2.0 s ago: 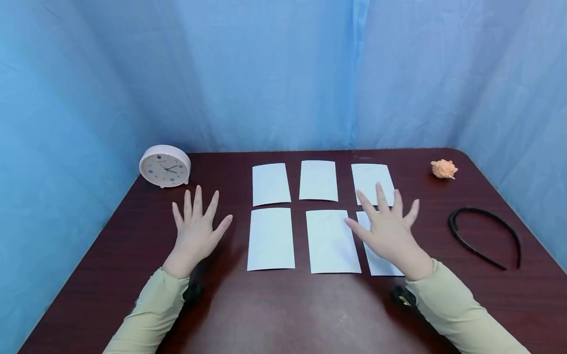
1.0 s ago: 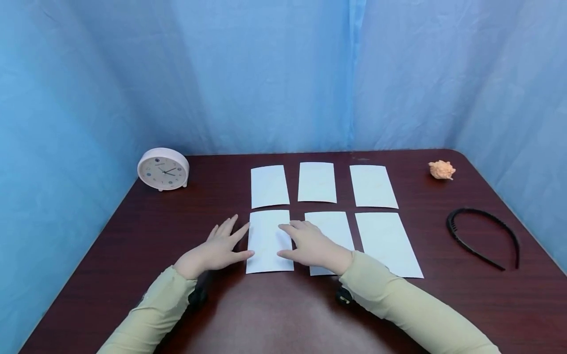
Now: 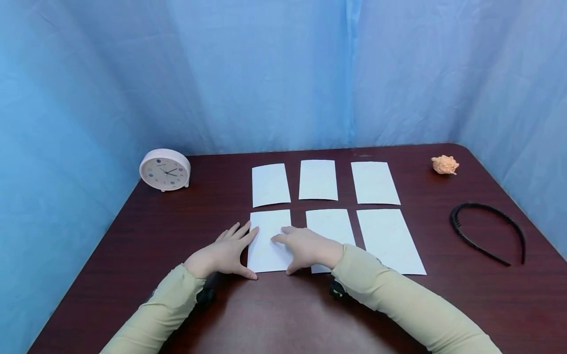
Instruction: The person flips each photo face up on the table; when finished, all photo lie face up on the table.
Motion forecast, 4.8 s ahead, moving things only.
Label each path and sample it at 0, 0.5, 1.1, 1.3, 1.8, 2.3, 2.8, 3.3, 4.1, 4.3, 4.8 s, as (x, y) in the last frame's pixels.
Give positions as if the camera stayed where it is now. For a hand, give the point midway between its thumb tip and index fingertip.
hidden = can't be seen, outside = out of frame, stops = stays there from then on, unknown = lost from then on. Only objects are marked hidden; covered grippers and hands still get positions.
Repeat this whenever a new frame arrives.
photo of a steak plate: (270, 240) (270, 240) (269, 233) (267, 229) (262, 220) (267, 222) (277, 199) (275, 190) (275, 205) (272, 213) (267, 235)
left hand: (263, 249) (264, 253) (258, 251) (255, 250) (250, 225) (252, 211) (250, 205) (255, 206) (251, 216) (249, 220) (244, 229)
right hand: (284, 255) (282, 256) (280, 248) (278, 240) (283, 220) (292, 211) (305, 196) (306, 191) (320, 180) (318, 181) (299, 208)

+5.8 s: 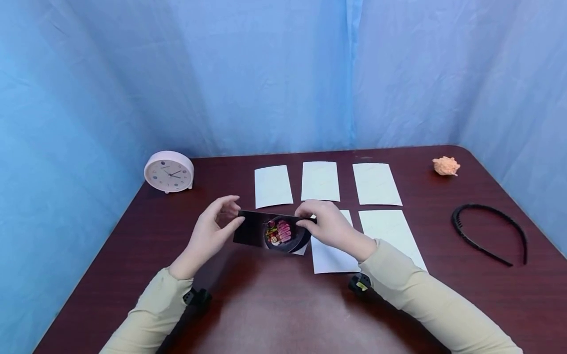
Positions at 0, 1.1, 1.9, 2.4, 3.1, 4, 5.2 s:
photo of a steak plate: (273, 232) (280, 184) (273, 196) (276, 207) (270, 227) (273, 238) (272, 237)
left hand: (246, 208) (260, 197) (255, 196) (258, 200) (255, 213) (261, 225) (259, 225)
right hand: (301, 222) (310, 198) (300, 206) (303, 201) (295, 221) (296, 231) (300, 226)

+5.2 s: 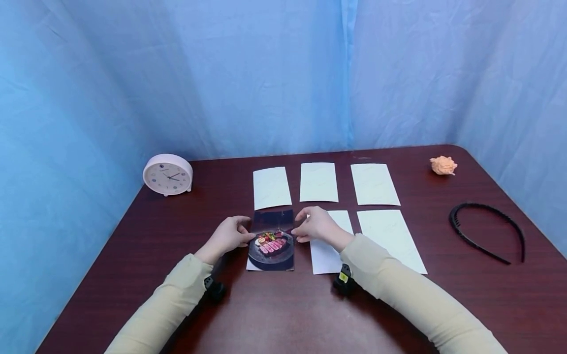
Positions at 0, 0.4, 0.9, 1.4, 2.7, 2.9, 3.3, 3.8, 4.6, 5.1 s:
left hand: (258, 226) (260, 220) (283, 215) (305, 223) (328, 252) stops
right hand: (298, 227) (301, 223) (320, 220) (341, 231) (341, 252) (342, 254) stops

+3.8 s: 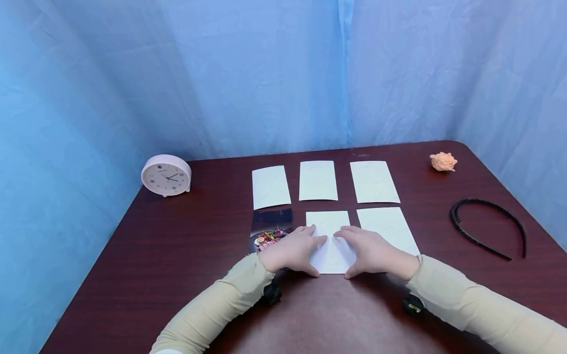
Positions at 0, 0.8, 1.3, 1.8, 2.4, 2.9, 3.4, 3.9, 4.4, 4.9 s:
photo of a sunset: (331, 242) (331, 242) (330, 239) (328, 229) (329, 218) (327, 222) (328, 213) (329, 198) (332, 208) (330, 232)
left hand: (329, 253) (328, 256) (328, 253) (322, 239) (312, 210) (310, 207) (305, 206) (304, 205) (306, 211) (306, 212)
right hand: (343, 255) (343, 254) (345, 255) (347, 240) (355, 225) (354, 215) (356, 206) (357, 203) (372, 196) (365, 204)

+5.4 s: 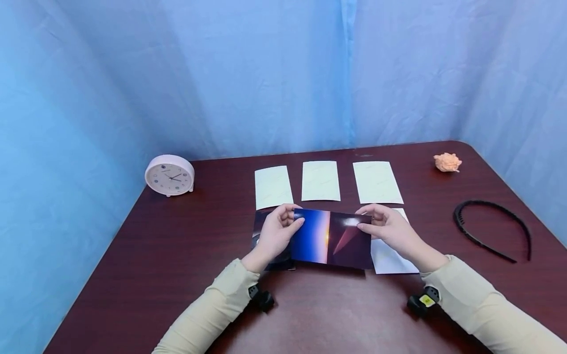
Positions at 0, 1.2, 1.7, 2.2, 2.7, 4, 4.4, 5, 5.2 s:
photo of a sunset: (330, 238) (325, 226) (324, 202) (322, 209) (324, 214) (327, 230) stops
left hand: (307, 214) (296, 201) (298, 196) (303, 202) (306, 205) (313, 224) (314, 228) (314, 225) (314, 223)
right hand: (360, 220) (353, 227) (351, 213) (349, 213) (349, 216) (350, 232) stops

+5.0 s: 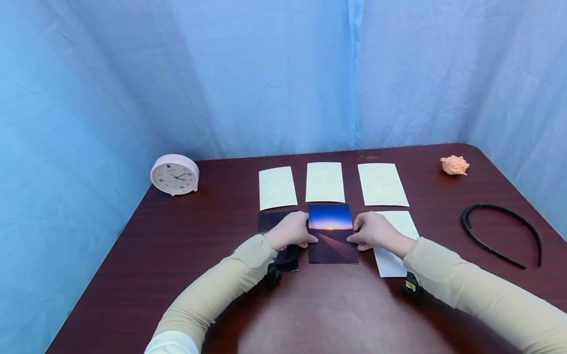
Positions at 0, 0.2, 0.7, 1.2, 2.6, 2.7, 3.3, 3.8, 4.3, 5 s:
left hand: (318, 227) (318, 224) (320, 218) (334, 222) (396, 257) (396, 258) (391, 257) (395, 260) (398, 262) (384, 250)
right hand: (355, 237) (356, 237) (360, 235) (380, 239) (413, 251) (414, 252) (416, 257) (415, 258) (416, 260) (423, 233)

